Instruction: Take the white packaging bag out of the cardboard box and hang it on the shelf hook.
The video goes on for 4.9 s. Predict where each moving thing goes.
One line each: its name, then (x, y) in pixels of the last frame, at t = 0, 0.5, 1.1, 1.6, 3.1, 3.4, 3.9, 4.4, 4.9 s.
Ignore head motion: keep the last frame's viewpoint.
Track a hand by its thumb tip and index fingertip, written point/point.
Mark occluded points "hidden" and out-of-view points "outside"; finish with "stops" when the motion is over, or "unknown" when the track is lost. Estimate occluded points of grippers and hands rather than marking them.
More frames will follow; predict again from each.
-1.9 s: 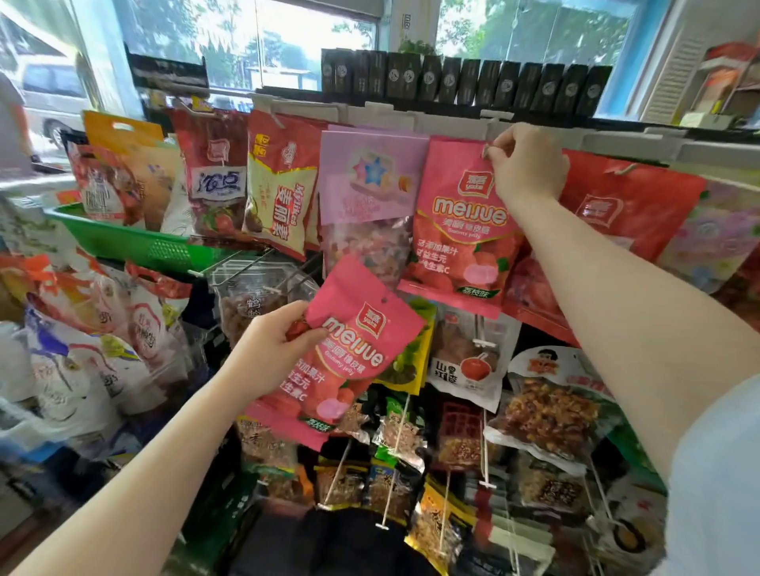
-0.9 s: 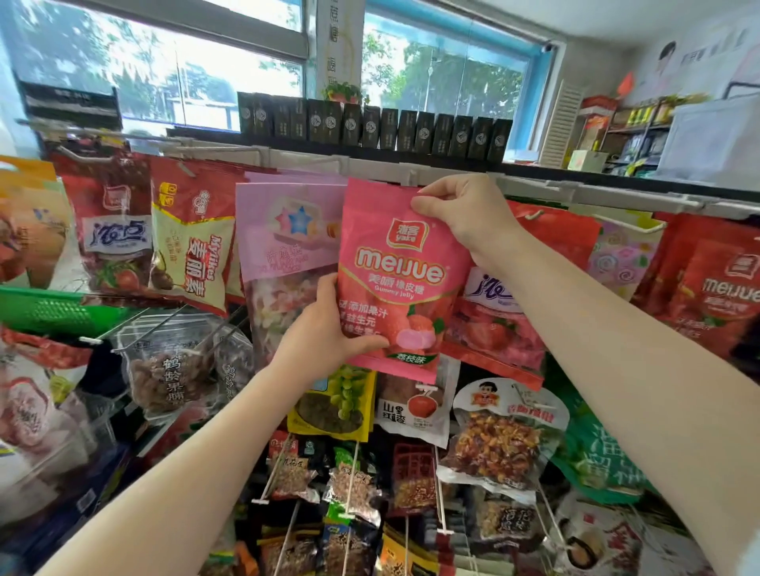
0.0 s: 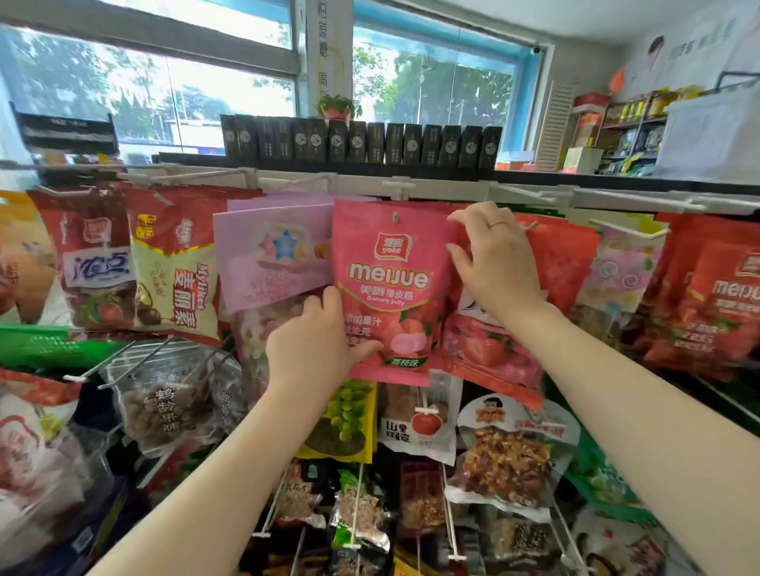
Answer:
pink Meijue gummy bag: (392, 291) (354, 279) stops
left hand: (382, 336)/(329, 299) (525, 561)/(512, 540) outside outside outside outside outside outside outside
right hand: (452, 244)/(455, 221) (610, 520)/(611, 521) outside outside outside outside outside outside outside

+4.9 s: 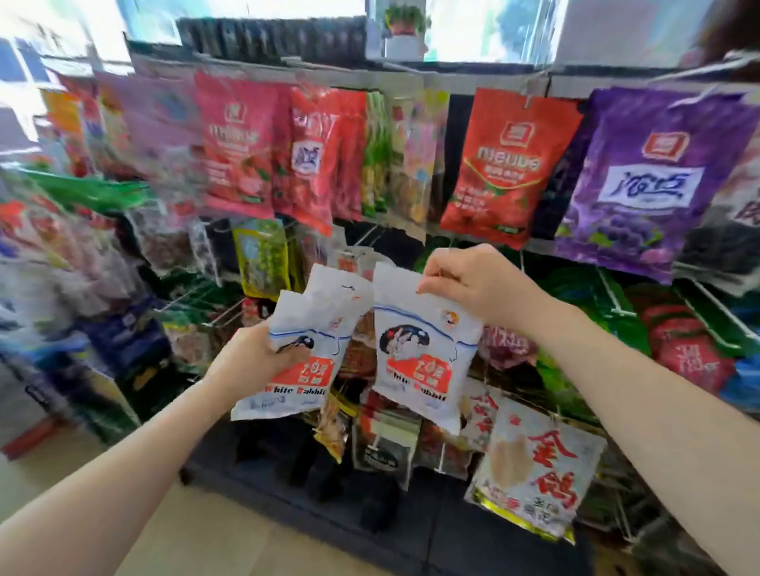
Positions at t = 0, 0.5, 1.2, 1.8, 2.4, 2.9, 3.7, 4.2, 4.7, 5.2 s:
white White Rabbit candy bag: (423, 344) (314, 212) (387, 136) (408, 154) (391, 127) hidden hidden hidden hidden hidden
white White Rabbit candy bag: (336, 303) (217, 173) (324, 169) (347, 149) (361, 143) (381, 146) (392, 158) (402, 152) (380, 98) hidden
white White Rabbit candy bag: (291, 359) (196, 237) (296, 221) (320, 206) (339, 206) (341, 203) (323, 203) (331, 211) (364, 186) (399, 161)
left hand: (310, 348)/(308, 332) (211, 228)/(199, 207) (302, 217)/(300, 195) (321, 198)/(327, 180) (336, 196)/(343, 180) (338, 193)/(344, 172) (324, 193)/(327, 175) (332, 200)/(336, 184) (355, 174)/(359, 159) (366, 197)/(363, 173)
right hand: (416, 282)/(429, 290) (316, 144)/(330, 156) (397, 78)/(392, 93) (411, 85)/(421, 103) (391, 116)/(390, 118) (398, 112)/(395, 116) (397, 95)/(399, 106) (422, 94)/(432, 93) (377, 118)/(379, 122) (412, 93)/(418, 102)

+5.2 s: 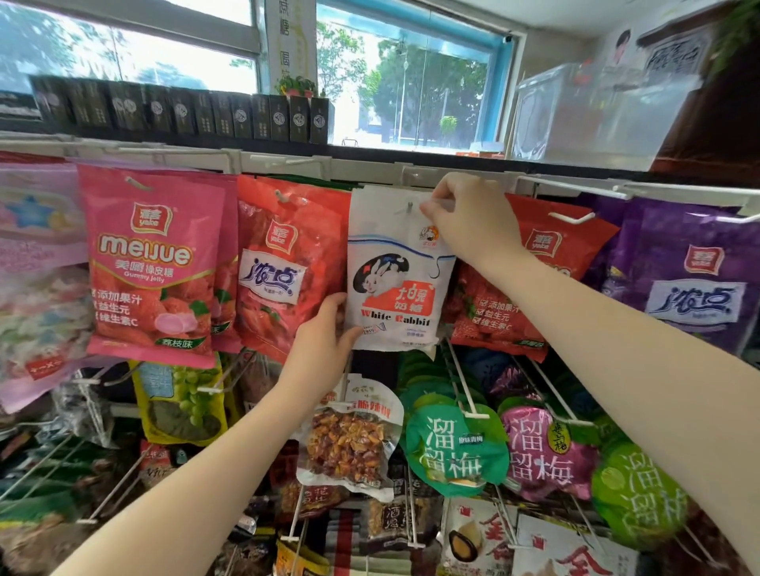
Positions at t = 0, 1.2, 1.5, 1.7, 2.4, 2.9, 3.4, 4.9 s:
left hand: (362, 321)/(350, 287) (403, 282)/(385, 250) (403, 287)/(384, 251) (401, 288)/(376, 248) (259, 346)/(247, 290) (281, 313)/(232, 258) (278, 324)/(237, 294) (190, 373)/(208, 312)
right hand: (423, 195)/(430, 204) (406, 236)/(413, 190) (389, 232)/(401, 189) (388, 228)/(401, 194) (313, 205)/(311, 190) (331, 198)/(325, 188) (332, 192)/(328, 188) (226, 246)/(221, 218)

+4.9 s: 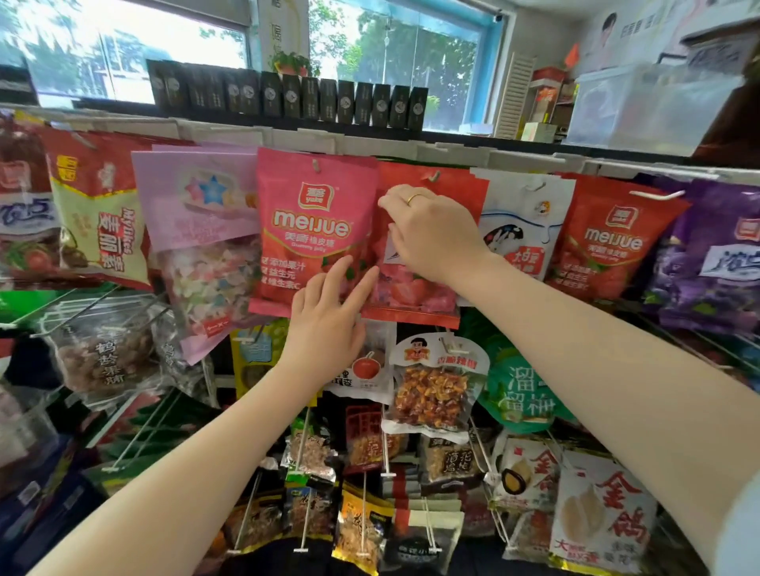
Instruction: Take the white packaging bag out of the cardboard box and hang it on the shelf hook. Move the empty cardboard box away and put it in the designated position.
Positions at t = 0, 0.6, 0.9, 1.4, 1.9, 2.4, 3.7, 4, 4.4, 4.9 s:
left hand: (353, 326)/(365, 275) (578, 341)/(584, 296) (592, 305)/(536, 269) (569, 300)/(537, 272) (586, 296)/(551, 257) (701, 302)/(639, 275) outside outside outside outside
right hand: (400, 218)/(385, 195) (712, 257)/(700, 239) (706, 216)/(687, 198) (667, 197)/(654, 196) (718, 208)/(711, 209) outside outside outside outside outside

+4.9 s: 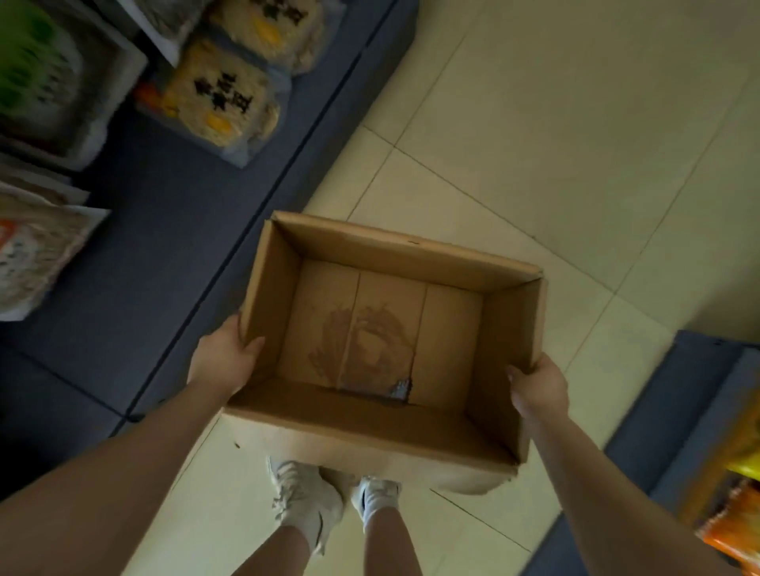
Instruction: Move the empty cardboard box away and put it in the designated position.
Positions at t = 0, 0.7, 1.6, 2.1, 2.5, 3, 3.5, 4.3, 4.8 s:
open cardboard box: (386, 350) outside hidden hidden hidden hidden hidden hidden hidden

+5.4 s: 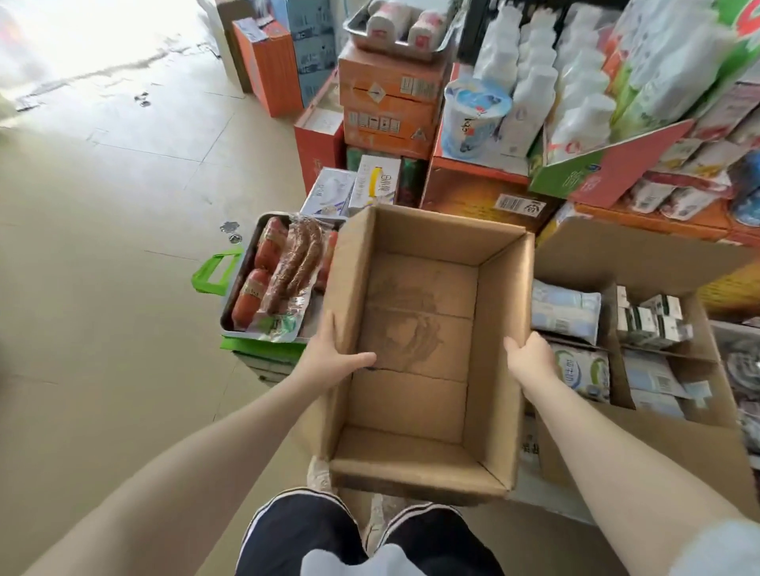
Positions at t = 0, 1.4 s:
left hand: (373, 355)/(328, 308) (359, 352)/(349, 324)
right hand: (509, 337)/(524, 341) (485, 347)/(493, 346)

